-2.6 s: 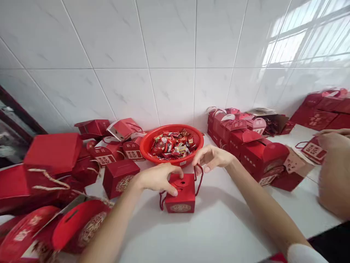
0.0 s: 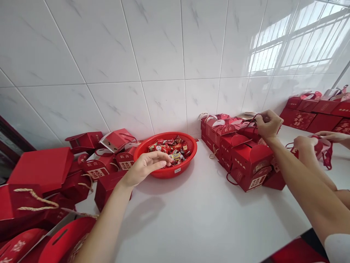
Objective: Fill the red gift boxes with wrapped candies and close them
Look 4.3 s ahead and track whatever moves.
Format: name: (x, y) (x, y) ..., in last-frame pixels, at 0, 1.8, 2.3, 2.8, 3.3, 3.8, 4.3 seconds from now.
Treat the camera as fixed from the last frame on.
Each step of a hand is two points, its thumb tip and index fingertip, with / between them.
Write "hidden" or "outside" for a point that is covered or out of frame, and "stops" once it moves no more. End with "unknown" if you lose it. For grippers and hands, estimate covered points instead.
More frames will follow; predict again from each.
small red gift box with cord handles: (252, 132) hidden hidden (261, 139) stops
small red gift box with gold emblem: (108, 190) (108, 190) (108, 190) (114, 192) (171, 192) (189, 211) (185, 200)
left hand: (168, 162)/(172, 160) (237, 154)/(225, 147) (192, 166)/(196, 163) (119, 188)/(121, 171) (162, 173)/(171, 192) (174, 173)/(172, 180) (179, 185)/(164, 200)

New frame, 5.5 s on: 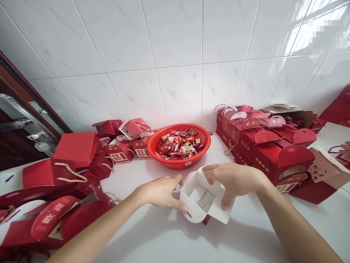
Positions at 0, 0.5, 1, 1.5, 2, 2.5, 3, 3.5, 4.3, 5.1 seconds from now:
small red gift box with gold emblem: (203, 199) (185, 189) (182, 187) stops
yellow and silver wrapped candy: hidden (187, 147) (187, 147) (185, 148) (185, 138) (183, 133) (181, 134) (179, 140) stops
left hand: (189, 212)/(181, 191) (172, 175)/(166, 174) (186, 151)/(179, 155) (183, 153)/(182, 149) (184, 145)/(184, 135) (184, 140)/(183, 130) (180, 143)/(180, 129) (179, 152)/(178, 135) (174, 149)/(174, 133) (177, 148)/(178, 138)

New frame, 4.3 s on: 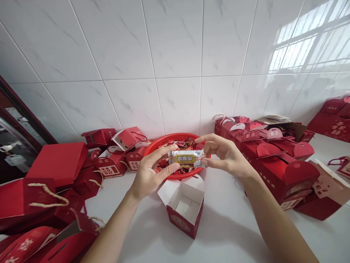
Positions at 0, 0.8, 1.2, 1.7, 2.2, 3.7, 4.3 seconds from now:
yellow and silver wrapped candy: (186, 159) (188, 158) (187, 158) (184, 156) (192, 148) (182, 157) (181, 158)
left hand: (177, 165)/(177, 147) (180, 165)/(181, 152) (178, 161)/(178, 151) (174, 155)/(173, 150) (172, 158)/(171, 156) (179, 162)/(176, 160) (181, 165)/(178, 166)
right hand: (201, 162)/(195, 144) (202, 152)/(200, 145) (199, 153)/(196, 146) (192, 151)/(189, 147) (193, 148)/(196, 143) (180, 160)/(182, 153) (180, 165)/(179, 150)

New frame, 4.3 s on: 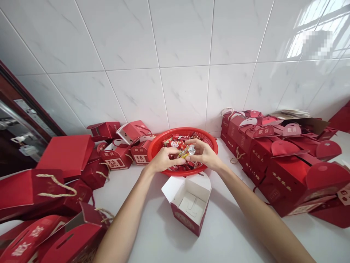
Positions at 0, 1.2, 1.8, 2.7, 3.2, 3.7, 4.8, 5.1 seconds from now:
yellow and silver wrapped candy: (186, 153) (189, 150) (190, 148) (192, 147) (195, 146) (195, 146) (200, 139) (200, 142)
red wrapped candies: hidden (172, 141) (174, 144) (176, 148) (174, 159) (180, 159) (179, 147) (180, 144)
left hand: (186, 160)/(183, 161) (173, 145)/(170, 140) (173, 144)/(171, 142) (176, 147)/(172, 144) (175, 164)/(178, 164) (175, 170)/(184, 159) (184, 149)/(183, 140) (185, 149)/(182, 139)
right hand: (186, 160)/(185, 145) (190, 158)/(189, 145) (192, 155)/(191, 141) (195, 149)/(195, 135) (196, 143)/(199, 138) (197, 144)/(197, 137) (203, 138)/(202, 138) (200, 139)/(197, 138)

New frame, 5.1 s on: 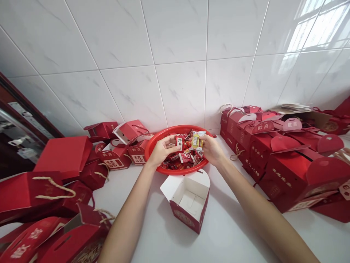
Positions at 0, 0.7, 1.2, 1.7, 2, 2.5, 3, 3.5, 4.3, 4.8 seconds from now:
small red gift box with gold emblem: (188, 202) (188, 202) (188, 202) (188, 202) (188, 202) (191, 203) (190, 206) (190, 207) stops
yellow and silver wrapped candy: (197, 141) (194, 144) (195, 145) (198, 143) (199, 142) (199, 152) (187, 176) (183, 188) (186, 206) (185, 206)
red wrapped candies: (177, 144) (171, 158) (174, 161) (172, 146) (171, 145) (189, 211) stops
left hand: (183, 148)/(180, 138) (175, 160)/(175, 159) (175, 167)/(179, 167) (180, 151)/(175, 154) (175, 148)/(175, 146) (177, 198)/(184, 194) (174, 206)/(176, 193) (172, 205)/(172, 192) (171, 207)/(170, 191) (171, 207)/(174, 187)
right hand: (197, 138)/(195, 137) (192, 138)/(191, 140) (191, 139)/(190, 141) (195, 136)/(196, 138) (196, 135)/(195, 137) (194, 145)/(194, 148) (181, 178)/(194, 177) (186, 177)/(185, 171) (190, 199)/(191, 201) (187, 211)/(198, 212)

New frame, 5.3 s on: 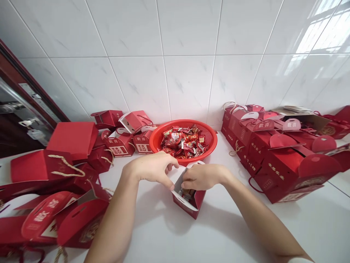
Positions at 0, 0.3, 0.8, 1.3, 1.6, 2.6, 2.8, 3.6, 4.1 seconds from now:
small red gift box with gold emblem: (189, 194) (189, 194) (196, 196) (202, 198) stops
yellow and silver wrapped candy: (186, 192) (187, 193) (202, 191) (202, 191) (202, 191) (202, 191) (202, 191) hidden hidden
left hand: (174, 190)/(177, 171) (174, 188)/(177, 169) (178, 189)/(178, 173) (196, 202)/(193, 173) (199, 201)/(194, 186) (208, 185)/(189, 195) (200, 210)/(201, 191) (200, 223)/(203, 186) (201, 194)/(201, 183)
right hand: (183, 188)/(195, 192) (185, 186)/(195, 188) (205, 192)/(199, 182) (210, 191)/(208, 180) (212, 192)/(210, 187) (215, 173)/(213, 169) (222, 166)/(217, 163) (208, 185)/(208, 172) (211, 190)/(214, 187)

